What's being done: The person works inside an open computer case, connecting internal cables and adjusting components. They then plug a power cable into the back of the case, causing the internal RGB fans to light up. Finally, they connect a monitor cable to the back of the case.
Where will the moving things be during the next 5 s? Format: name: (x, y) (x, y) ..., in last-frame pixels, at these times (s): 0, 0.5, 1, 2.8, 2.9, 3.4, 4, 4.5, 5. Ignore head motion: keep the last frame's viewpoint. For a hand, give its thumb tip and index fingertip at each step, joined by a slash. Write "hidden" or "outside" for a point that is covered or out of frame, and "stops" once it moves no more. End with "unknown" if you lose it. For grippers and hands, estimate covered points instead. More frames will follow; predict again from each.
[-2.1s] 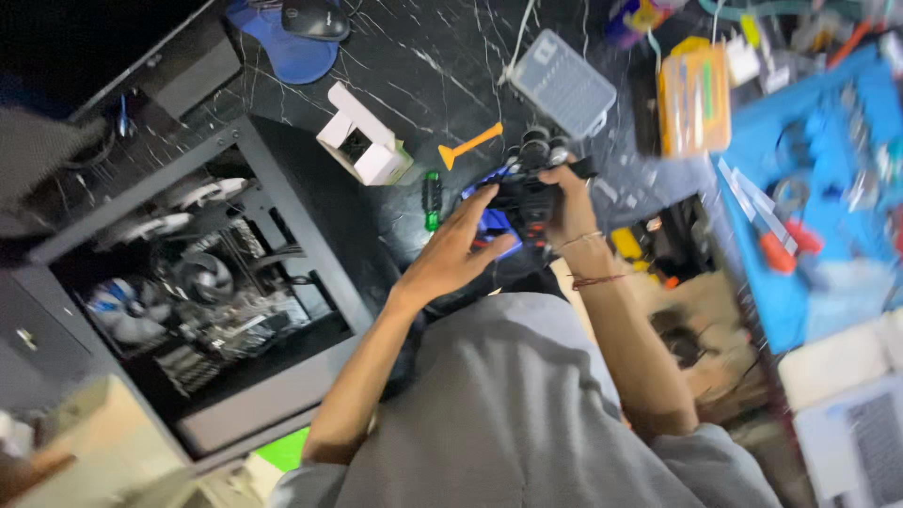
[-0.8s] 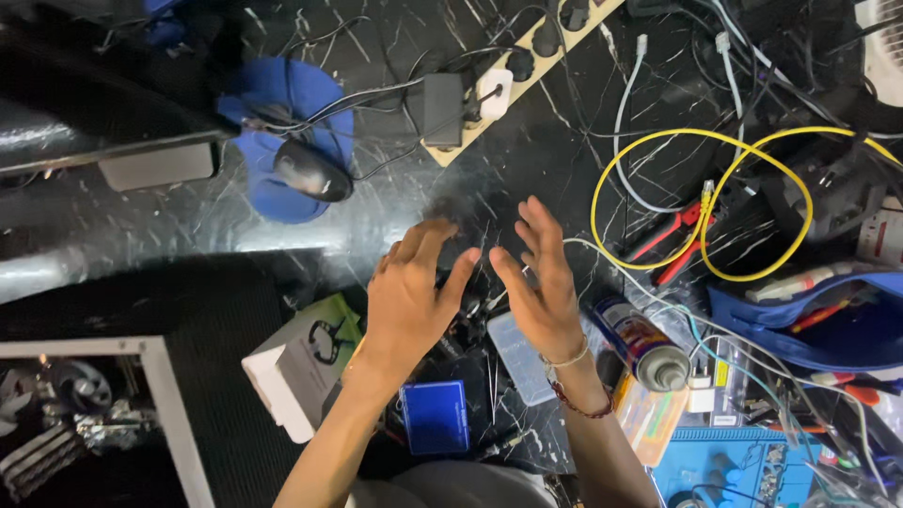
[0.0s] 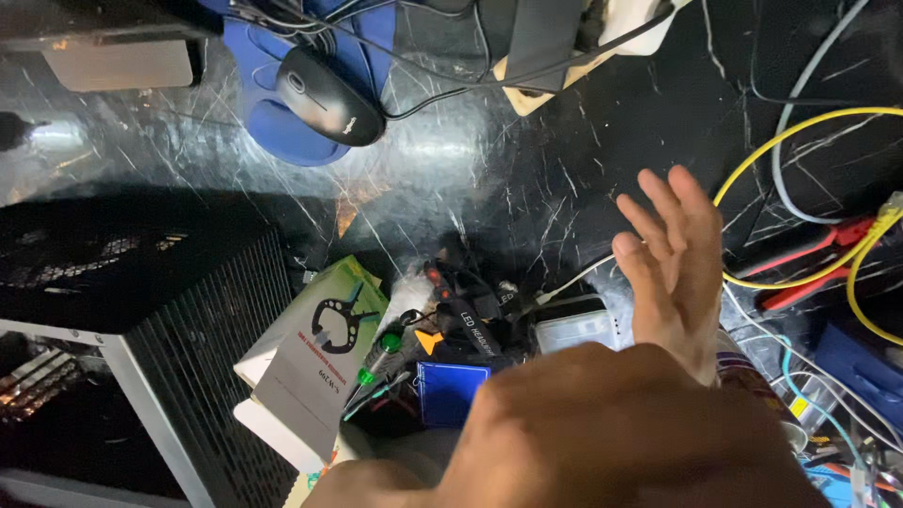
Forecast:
left hand: (702, 369)/(608, 453) (715, 451)/outside outside outside outside outside outside outside outside
right hand: (628, 248)/(676, 180) (623, 287)/(677, 208) (645, 315)/(675, 235) outside outside outside (213, 418)/(181, 401) (184, 431)/(146, 422) outside

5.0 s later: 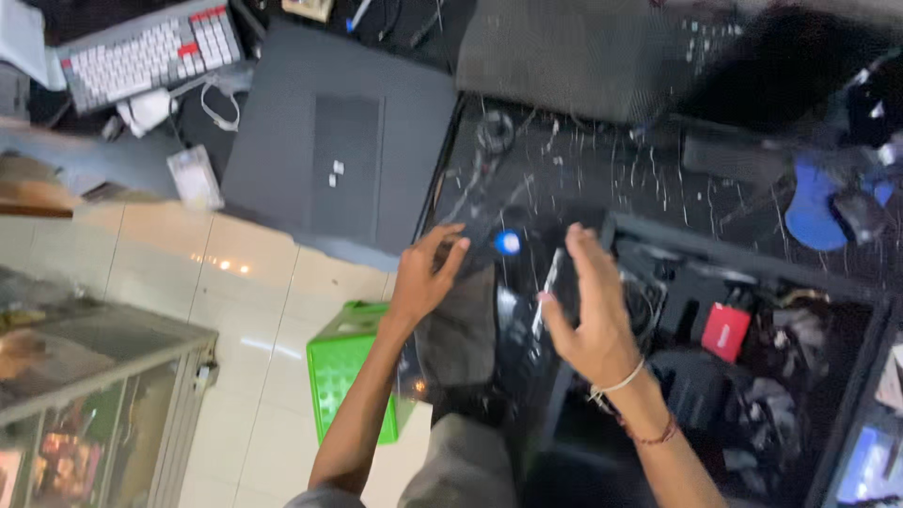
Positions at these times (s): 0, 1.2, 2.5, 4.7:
black mesh dust filter: (564, 54) (564, 54) (564, 54) (582, 103)
left hand: (468, 249)/(468, 236) (468, 24)/outside outside (517, 96)/(507, 35)
right hand: (547, 302)/(571, 247) (525, 97)/(517, 73) (501, 14)/outside outside

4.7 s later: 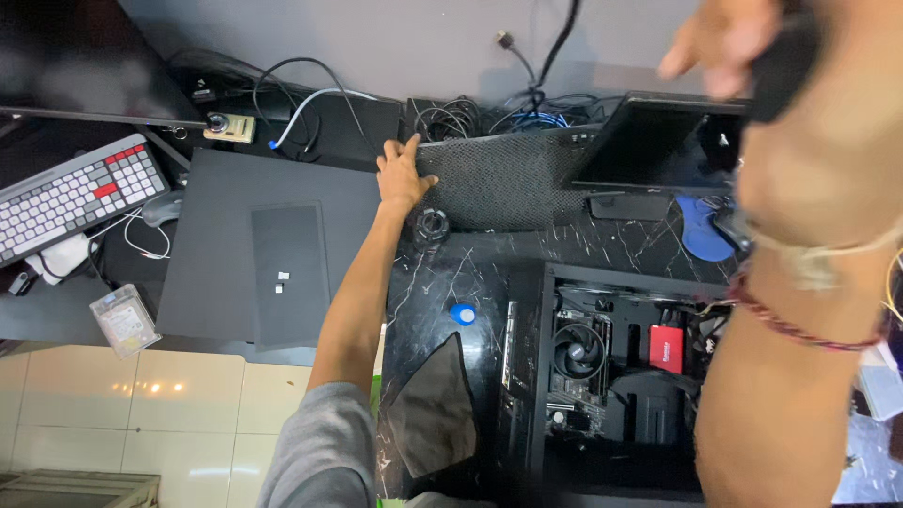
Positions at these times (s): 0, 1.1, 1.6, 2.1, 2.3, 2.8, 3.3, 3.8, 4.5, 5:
black power cable: (564, 35) (515, 221) (553, 231) (578, 284) (565, 354) outside (492, 394) (444, 404) (422, 418) (422, 417)
black mesh dust filter: (497, 181) (528, 208) (528, 208) (528, 208) (528, 208) hidden hidden hidden hidden hidden
right hand: outside/(739, 63) (559, 322)/(550, 314) (558, 335)/(557, 337) (581, 381)/(578, 395) (603, 460)/(625, 484) outside (478, 440)/(481, 451) (480, 413)/(472, 416) (480, 423)/(476, 426) (481, 420)/(476, 423)

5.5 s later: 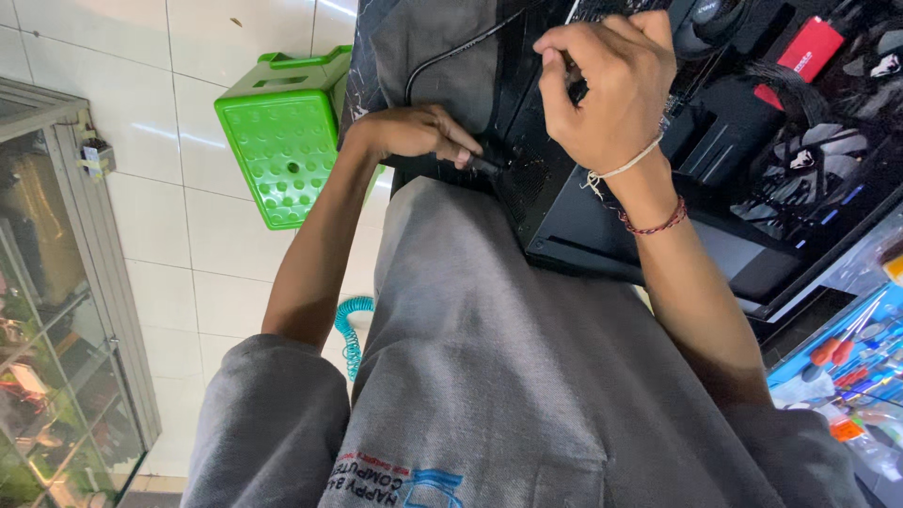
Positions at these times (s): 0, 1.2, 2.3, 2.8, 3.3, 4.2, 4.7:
black power cable: (437, 59) (433, 39) (464, 31) outside outside stops
left hand: (463, 168)/(467, 178) (473, 164)/(485, 164) (504, 174)/(490, 173) (707, 66)/(709, 51) (893, 44)/(900, 12) outside outside
right hand: (553, 56)/(541, 59) (556, 55)/(546, 60) (567, 62)/(557, 63) outside unknown

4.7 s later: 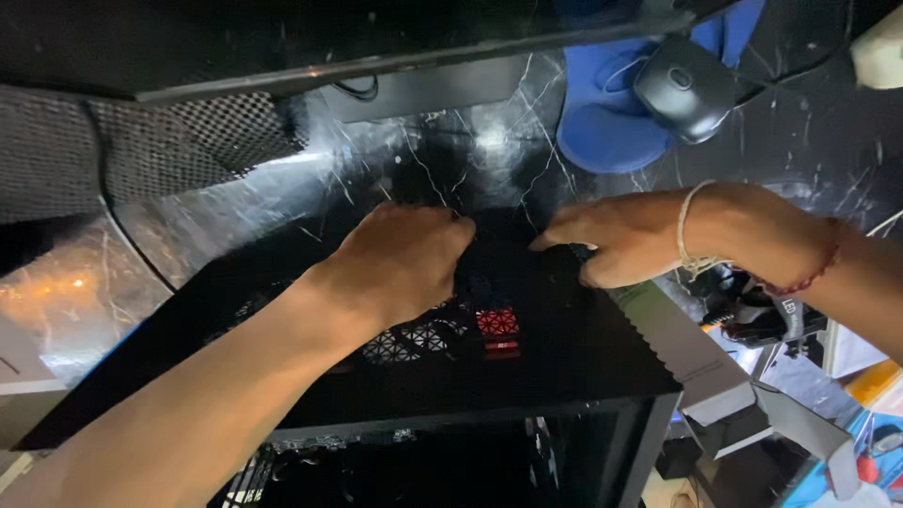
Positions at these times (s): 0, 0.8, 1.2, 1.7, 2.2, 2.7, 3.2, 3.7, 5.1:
left hand: (448, 257)/(453, 263) (454, 256)/(441, 252) (520, 311)/(479, 334) (491, 270)/(451, 279) (481, 277)/(494, 275) (480, 382)/(443, 378) outside outside outside
right hand: (597, 281)/(542, 255) (573, 287)/(547, 271) (537, 259)/(562, 264) (525, 238)/(589, 199) (499, 245)/(541, 204) (520, 272)/(531, 274) outside outside outside

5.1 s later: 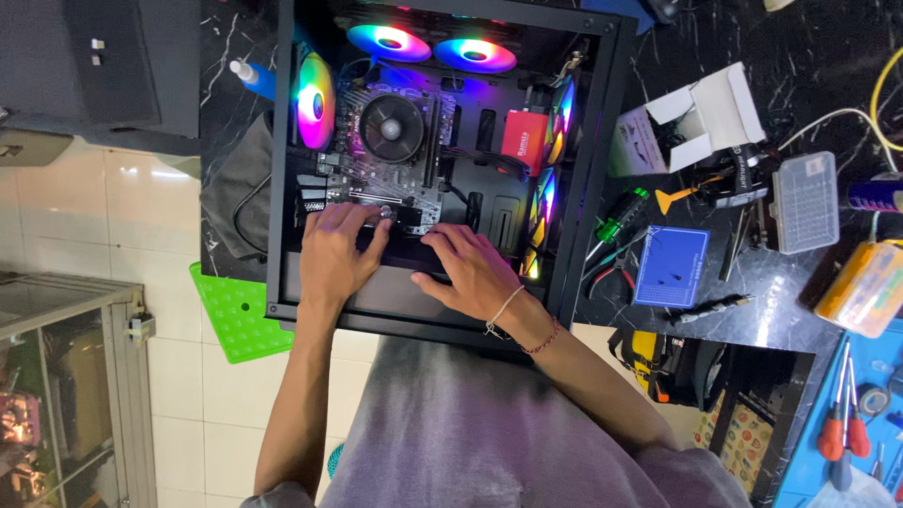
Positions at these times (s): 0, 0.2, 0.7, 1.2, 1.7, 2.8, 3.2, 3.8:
left hand: (389, 228)/(383, 224) (387, 229)/(382, 223) (388, 229)/(383, 225) (392, 235)/(387, 228) (311, 187)/(318, 183) outside outside outside
right hand: (418, 282)/(423, 246) (419, 282)/(423, 247) (421, 280)/(424, 245) (413, 275)/(411, 233) (320, 212)/(311, 159) outside outside outside

